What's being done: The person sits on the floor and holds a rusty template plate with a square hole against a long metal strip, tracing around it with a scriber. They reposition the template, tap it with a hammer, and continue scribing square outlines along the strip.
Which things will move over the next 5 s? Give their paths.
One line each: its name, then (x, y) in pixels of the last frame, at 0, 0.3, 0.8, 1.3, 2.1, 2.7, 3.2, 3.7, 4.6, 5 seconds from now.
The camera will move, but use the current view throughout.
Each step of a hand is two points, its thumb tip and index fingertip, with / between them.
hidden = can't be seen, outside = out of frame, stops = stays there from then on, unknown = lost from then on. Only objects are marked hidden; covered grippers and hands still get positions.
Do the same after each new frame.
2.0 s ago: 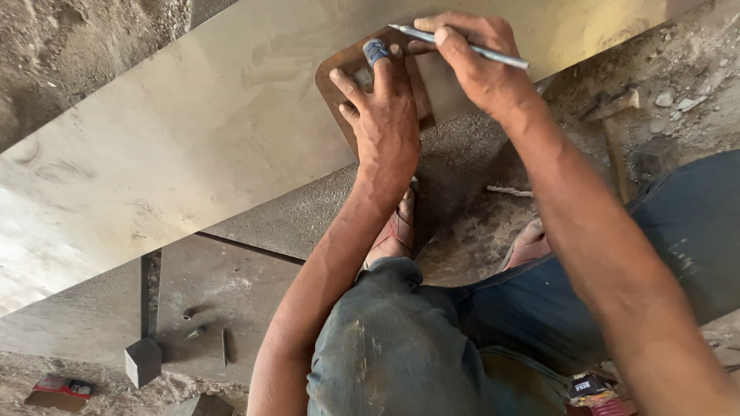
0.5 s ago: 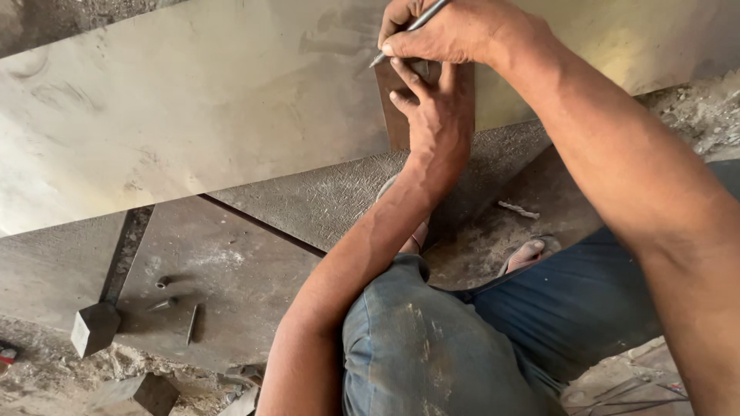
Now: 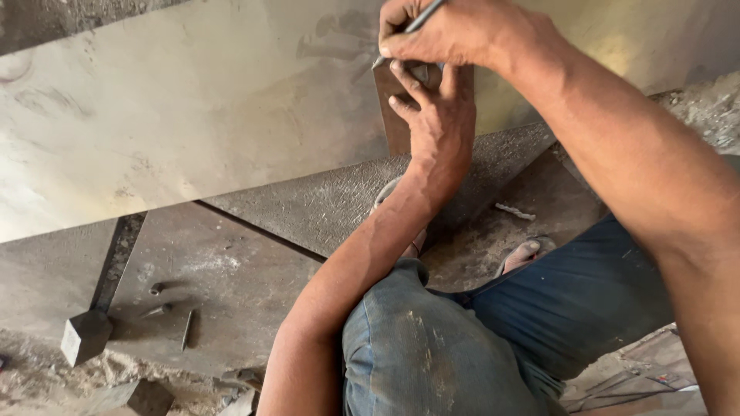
rusty template plate with square hole: (424, 96) (425, 92) (423, 97) (424, 95) (427, 94) (437, 88) (439, 85) (427, 97) (351, 105) (333, 107)
metal scriber: (414, 25) (417, 26) (422, 28) (486, 14) (544, 81) (391, 108) (380, 120) (440, 107) (580, 76) outside
left hand: (448, 103)/(458, 46) (446, 103)/(455, 47) (447, 105)/(452, 49) (451, 106)/(454, 56) (452, 100)/(456, 51) (466, 142)/(470, 105) (470, 148)/(474, 112) (450, 108)/(448, 65) (382, 155)/(374, 72) (363, 153)/(355, 70)
right hand: (385, 50)/(388, 50) (392, 35)/(394, 29) (397, 43)/(394, 41) (468, 33)/(469, 25) (508, 74)/(508, 63) (388, 141)/(380, 134) (390, 146)/(383, 140) unknown

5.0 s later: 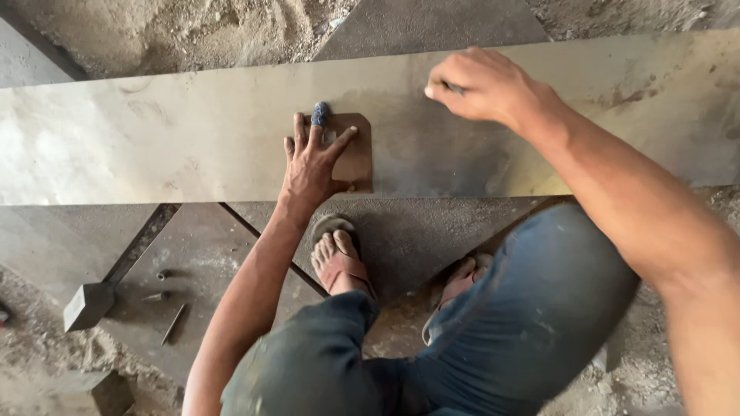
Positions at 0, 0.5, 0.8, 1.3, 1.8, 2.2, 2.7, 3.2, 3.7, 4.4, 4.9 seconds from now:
rusty template plate with square hole: (335, 153) (332, 157) (329, 161) (330, 162) (330, 162) (335, 166) (335, 168) (336, 168) (335, 169) stops
metal scriber: (449, 87) (477, 100) (427, 174) (332, 313) (383, 223) stops
left hand: (352, 192)/(355, 128) (342, 195)/(344, 134) (337, 197)/(342, 137) (261, 175)/(268, 130) (267, 171)/(273, 125) (298, 171)/(298, 129) (299, 175)/(299, 136) stops
right hand: (434, 91)/(437, 90) (439, 109)/(448, 111) (467, 259)/(485, 247) (306, 318)/(304, 295) (372, 213)/(377, 201) (370, 215)/(371, 205) stops

